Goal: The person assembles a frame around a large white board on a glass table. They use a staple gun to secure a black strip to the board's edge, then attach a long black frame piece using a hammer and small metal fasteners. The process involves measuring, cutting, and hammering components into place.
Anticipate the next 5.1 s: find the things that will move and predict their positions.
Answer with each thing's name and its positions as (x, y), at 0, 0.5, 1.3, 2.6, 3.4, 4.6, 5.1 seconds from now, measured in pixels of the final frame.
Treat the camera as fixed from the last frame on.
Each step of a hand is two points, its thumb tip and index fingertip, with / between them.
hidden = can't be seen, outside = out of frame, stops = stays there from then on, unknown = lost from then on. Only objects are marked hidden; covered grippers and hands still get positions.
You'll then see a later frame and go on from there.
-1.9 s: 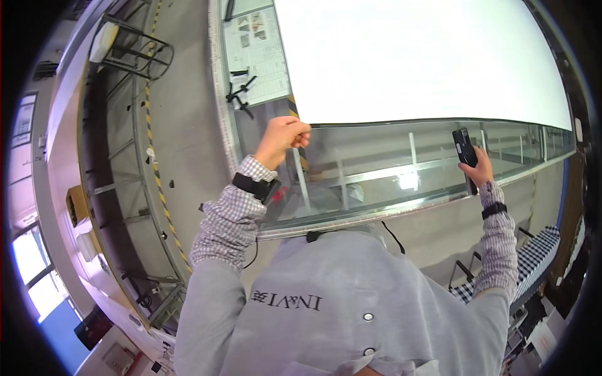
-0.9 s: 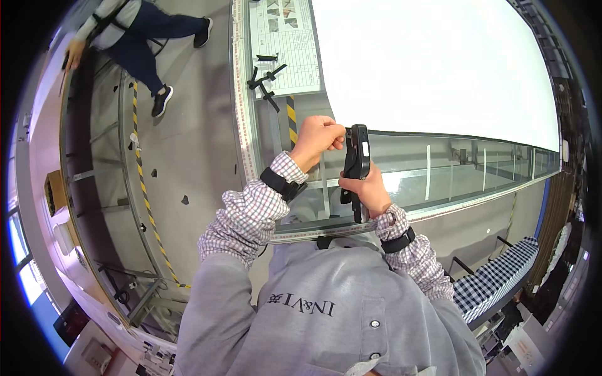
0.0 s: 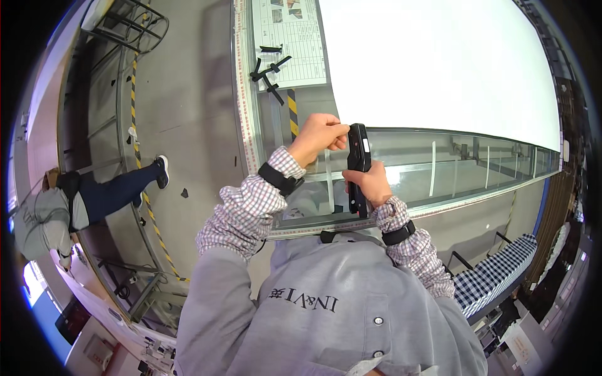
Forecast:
black stapler: (358, 167) (358, 167) (354, 167) (360, 176) (345, 183) hidden hidden
large white sheet: (447, 56) (443, 56) (441, 55) (493, 43) outside stops
left hand: (346, 128)/(344, 135) (343, 121)/(344, 130) (343, 119)/(343, 133) (410, 57)/(414, 69) (365, 151)/(364, 156) (484, 294)/(483, 291) (477, 304)/(475, 301)
right hand: (346, 174)/(352, 175) (346, 175)/(347, 174) (342, 174)/(346, 175) (355, 199)/(370, 172) (373, 200)/(378, 194) (429, 326)/(430, 330) (428, 327)/(427, 331)

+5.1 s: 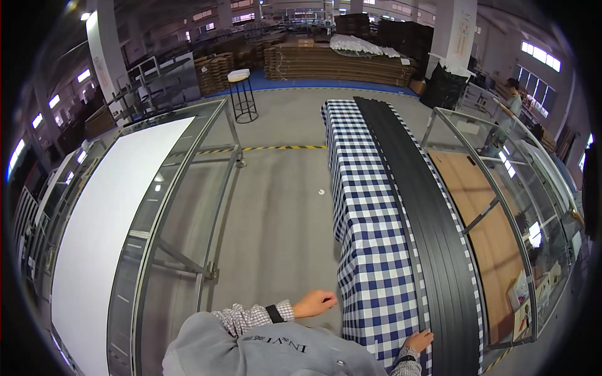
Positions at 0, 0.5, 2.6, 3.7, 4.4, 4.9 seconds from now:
long black frame bar: (406, 226) (392, 220) (273, 91) (220, 108) (213, 107) (208, 113)
left hand: (336, 303)/(334, 304) (344, 301)/(341, 306) (178, 117)/(177, 118) (189, 154)/(192, 152) (197, 121)/(198, 120) (192, 126)/(192, 127)
right hand: (418, 333)/(427, 331) (394, 340)/(399, 346) (297, 85)/(297, 82) (228, 94)/(227, 94) (221, 103)/(219, 103) (217, 107)/(216, 108)

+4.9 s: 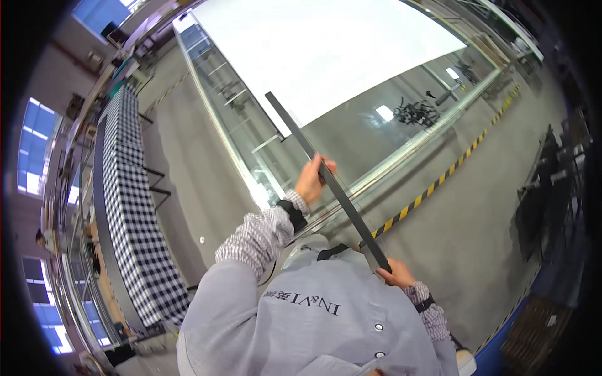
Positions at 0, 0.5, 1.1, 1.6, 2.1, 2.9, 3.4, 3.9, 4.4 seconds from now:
large white sheet: (306, 38) (306, 38) (289, 28) (293, 24) (308, 20) (305, 52) stops
long black frame bar: (362, 230) (354, 243) (331, 225) (313, 192) (326, 204) (327, 176) (323, 171) (322, 166) (321, 165)
left hand: (316, 153)/(326, 158) (304, 163)/(302, 164) (300, 172)/(282, 160) (295, 163)/(283, 152) (288, 150)/(286, 145) (290, 125)/(296, 130) (293, 123)/(291, 129) (288, 121)/(288, 126) (288, 121)/(288, 126)
right hand: (379, 270)/(385, 268) (381, 226)/(384, 224) (286, 144)/(296, 145) (287, 137)/(289, 141) (289, 135)/(289, 138) (303, 132)/(302, 135) (301, 130)/(301, 132) (299, 125)/(300, 123) (299, 126)/(299, 128)

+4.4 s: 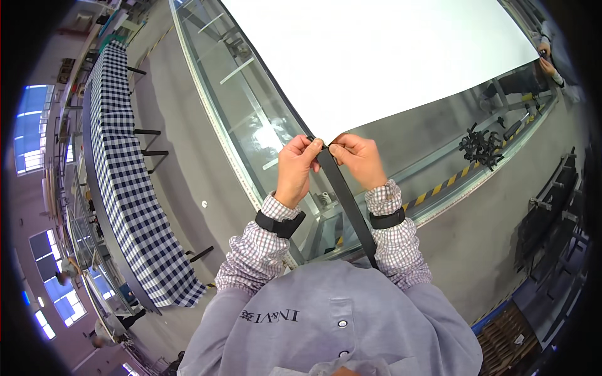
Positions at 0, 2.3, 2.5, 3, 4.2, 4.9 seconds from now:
large white sheet: (372, 38) (365, 47) (369, 57) (366, 54) (370, 51) (372, 54)
left hand: (317, 140)/(317, 147) (322, 145)/(319, 150) (323, 144)/(321, 149) (320, 146)/(317, 151) (334, 173)/(339, 180) (327, 155)/(320, 162)
right hand: (333, 148)/(331, 148) (336, 153)/(335, 152) (335, 154)/(333, 150) (336, 156)/(337, 152) (335, 151)/(337, 160) (333, 163)/(331, 161)

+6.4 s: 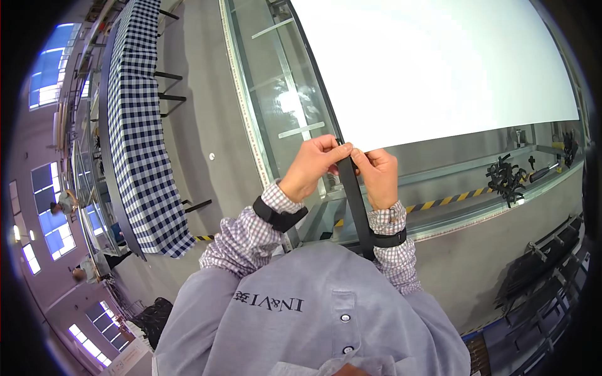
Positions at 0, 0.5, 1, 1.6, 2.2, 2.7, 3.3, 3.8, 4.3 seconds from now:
large white sheet: (433, 56) (431, 62) (429, 68) (427, 71) (421, 46) (414, 14) outside outside outside
long black frame bar: (361, 222) (358, 224) (361, 227) (357, 217) (353, 187) (355, 163) (343, 118) (319, 76) (314, 74)
left hand: (348, 146)/(347, 156) (347, 154)/(339, 160) (349, 182)/(352, 190) (332, 146)/(336, 161) (316, 86)/(319, 98) (305, 39)/(302, 40) (283, 2)/(285, 10) outside outside/(278, 7)
right hand: (354, 152)/(352, 152) (352, 160)/(348, 157) (353, 156)/(350, 164) (357, 172)/(354, 175) (361, 166)/(349, 175) (365, 174)/(355, 185) (367, 193)/(360, 200) (352, 194)/(347, 207) (335, 180)/(337, 183)

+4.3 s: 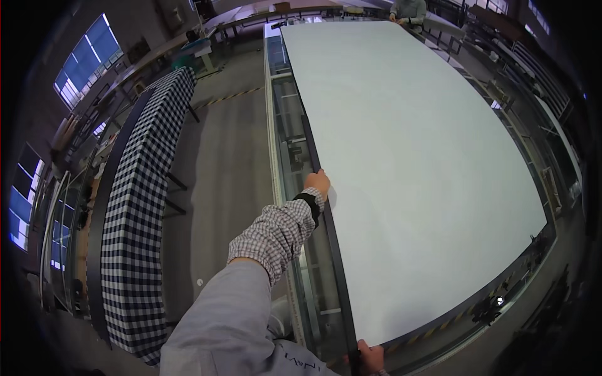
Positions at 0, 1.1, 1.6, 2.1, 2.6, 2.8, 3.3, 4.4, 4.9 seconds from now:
large white sheet: (409, 132) (398, 119) (406, 124) (399, 130) (400, 124) (408, 123) (424, 134) (404, 113) (410, 125)
long black frame bar: (336, 252) (318, 240) (322, 234) (314, 212) (309, 186) (319, 182) (325, 204) (317, 169) (322, 178)
left hand: (312, 168)/(313, 179) (324, 223)/(323, 234) (316, 211)/(318, 223) (308, 146)/(307, 153) (301, 136)/(307, 145) (328, 203)/(336, 216) (332, 227)/(333, 233) (316, 162)/(326, 169) (325, 167)/(335, 174)
right hand: (355, 343)/(354, 345) (348, 338)/(349, 334) (347, 329)/(352, 316) (350, 337)/(351, 333) (355, 334)/(356, 331) (356, 327)/(356, 325) (362, 316)/(361, 310) (352, 321)/(354, 317) (367, 331)/(364, 326)

